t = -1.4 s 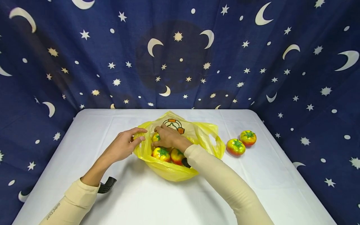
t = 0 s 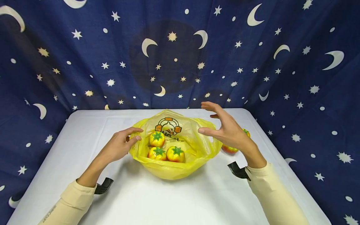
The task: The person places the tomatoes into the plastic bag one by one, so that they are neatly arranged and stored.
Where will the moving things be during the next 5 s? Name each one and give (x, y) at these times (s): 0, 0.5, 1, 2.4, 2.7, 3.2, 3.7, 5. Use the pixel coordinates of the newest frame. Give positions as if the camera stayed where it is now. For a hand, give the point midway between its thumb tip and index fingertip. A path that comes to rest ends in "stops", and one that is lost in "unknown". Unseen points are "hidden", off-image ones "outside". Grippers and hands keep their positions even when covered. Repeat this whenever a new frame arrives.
yellow-red tomato with green stem: (245, 135) (245, 135) (245, 135) (245, 135) (241, 135) (241, 132) (237, 121) (197, 102)
right hand: (206, 117) (246, 117) (258, 123) (245, 128) (244, 130) (244, 128) (240, 115) (196, 99)

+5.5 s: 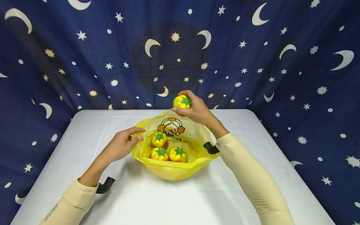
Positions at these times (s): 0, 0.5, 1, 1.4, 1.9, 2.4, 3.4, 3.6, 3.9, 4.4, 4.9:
yellow-red tomato with green stem: (182, 104) (172, 112) (169, 123) (169, 130) (170, 132) (172, 135) (172, 138) (172, 137) (177, 141) stops
right hand: (182, 102) (172, 112) (169, 123) (170, 129) (170, 132) (173, 135) (172, 141) (171, 137) (172, 128) (174, 108) (214, 95)

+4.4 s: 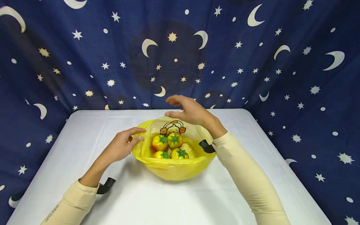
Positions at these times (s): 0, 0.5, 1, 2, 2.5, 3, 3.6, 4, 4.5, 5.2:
right hand: (172, 107) (211, 95) (248, 108) (246, 131) (242, 134) (238, 136) (236, 137) (234, 138) (232, 140) (235, 135)

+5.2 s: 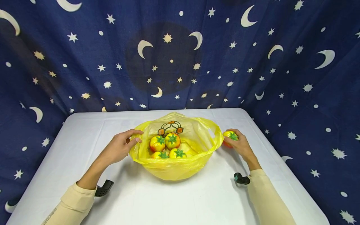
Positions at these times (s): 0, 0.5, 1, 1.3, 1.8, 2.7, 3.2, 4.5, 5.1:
yellow-red tomato with green stem: (229, 139) (232, 127) (226, 112) (219, 105) (206, 98) (181, 108) (180, 124) (187, 137) (187, 139)
right hand: (232, 134) (234, 121) (228, 106) (220, 98) (205, 92) (181, 104) (179, 122) (185, 137) (185, 139)

